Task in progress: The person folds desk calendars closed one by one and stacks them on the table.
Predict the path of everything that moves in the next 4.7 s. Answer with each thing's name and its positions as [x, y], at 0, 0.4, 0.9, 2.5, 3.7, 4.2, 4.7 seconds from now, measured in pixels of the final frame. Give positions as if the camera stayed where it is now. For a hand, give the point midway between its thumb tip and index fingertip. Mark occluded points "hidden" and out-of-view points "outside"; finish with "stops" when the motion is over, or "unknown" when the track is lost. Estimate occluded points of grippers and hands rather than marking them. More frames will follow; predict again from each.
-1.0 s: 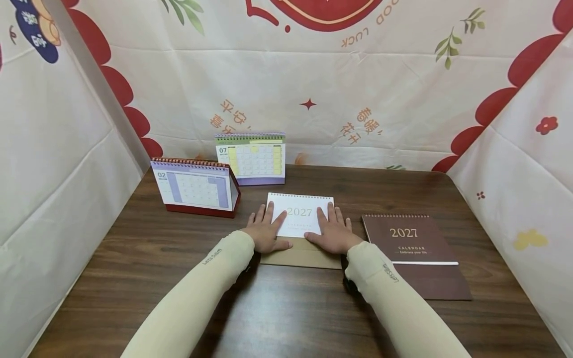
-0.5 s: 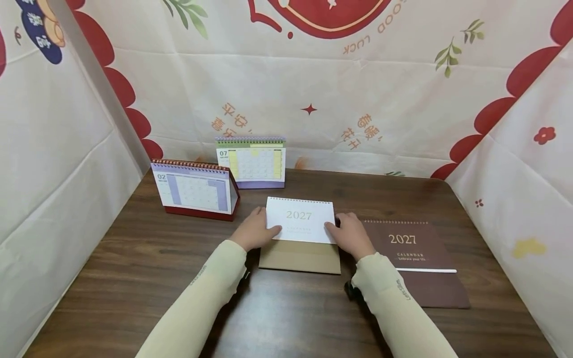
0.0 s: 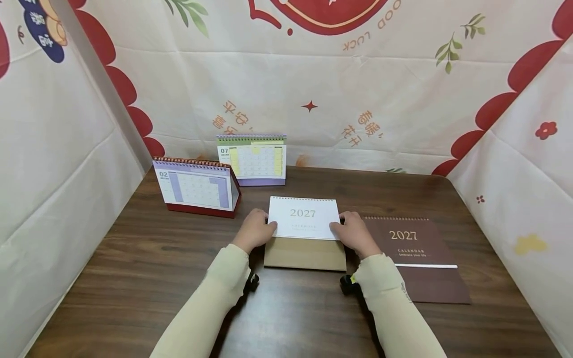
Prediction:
white 2027 desk calendar with tan base: [304, 232] [311, 227] [339, 225] [409, 248] stops
left hand: [281, 223] [284, 220] [311, 218] [400, 256] [401, 268] [376, 257] [244, 227]
right hand: [345, 222] [354, 217] [386, 209] unknown

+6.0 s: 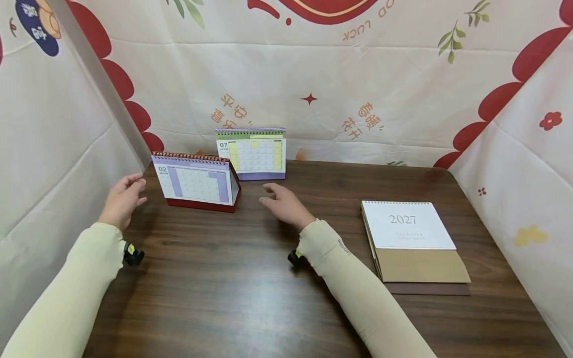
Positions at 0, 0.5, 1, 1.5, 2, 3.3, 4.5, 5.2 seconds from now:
left hand: [153, 176] [166, 165] [170, 167] [171, 168] [173, 170] [175, 169] [175, 170] [180, 170]
right hand: [270, 191] [251, 180] [241, 174] [242, 178] [241, 181] [237, 172] [236, 190] [239, 199]

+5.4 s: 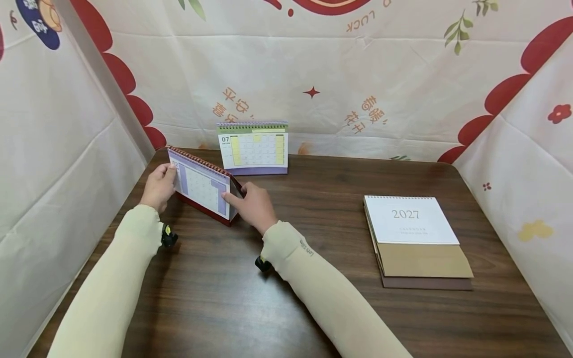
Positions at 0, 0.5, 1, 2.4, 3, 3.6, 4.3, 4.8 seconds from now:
left hand: [183, 164] [193, 162] [199, 158] stops
right hand: [241, 196] [240, 202] [240, 205] [243, 199] [242, 193] [234, 185] [233, 181] [232, 177]

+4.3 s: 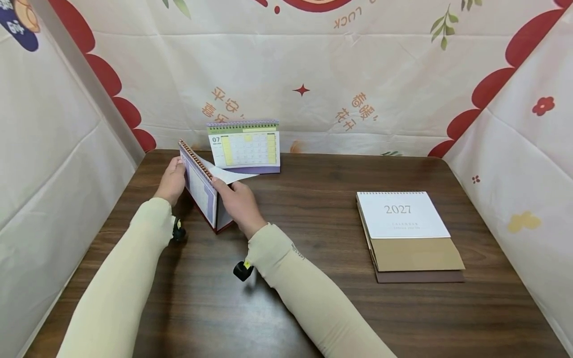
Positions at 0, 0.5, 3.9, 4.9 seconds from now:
left hand: [193, 159] [191, 159] [156, 110] [193, 142]

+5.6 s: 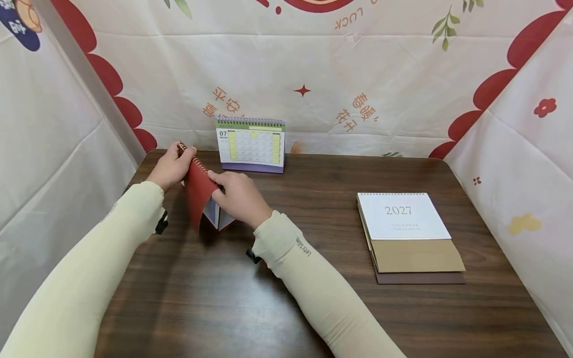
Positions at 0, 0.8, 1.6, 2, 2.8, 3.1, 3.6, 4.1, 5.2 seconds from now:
red 2027 desk calendar with purple pages: [202, 187] [202, 188] [203, 189] [204, 189] [205, 187] [207, 183] [218, 173] [248, 168] [290, 178]
left hand: [201, 150] [198, 146] [197, 147] [190, 143] [192, 164] [192, 162] [199, 157] [222, 159] [261, 175]
right hand: [220, 179] [222, 178] [225, 184] [227, 189] [238, 191] [242, 185] [260, 172] [298, 159] [336, 163]

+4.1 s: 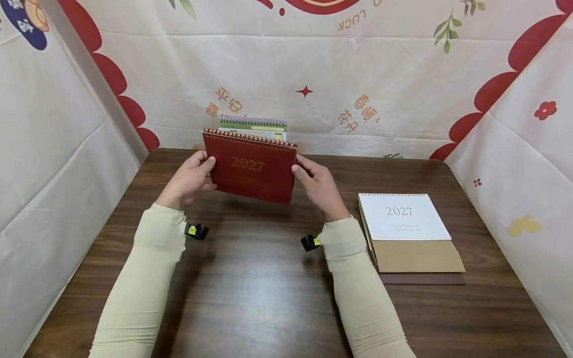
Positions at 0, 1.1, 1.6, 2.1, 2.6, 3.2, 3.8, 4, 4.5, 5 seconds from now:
red 2027 desk calendar with purple pages: [251, 167] [292, 178] [295, 186] [295, 190] [295, 194] [291, 188] [303, 178] [303, 177] [299, 178] [294, 182]
left hand: [225, 159] [263, 174] [267, 178] [265, 180] [266, 184] [261, 178] [274, 182] [275, 181] [272, 179] [267, 179]
right hand: [300, 159] [338, 163] [340, 176] [342, 179] [345, 183] [339, 179] [348, 177] [349, 178] [346, 177] [340, 177]

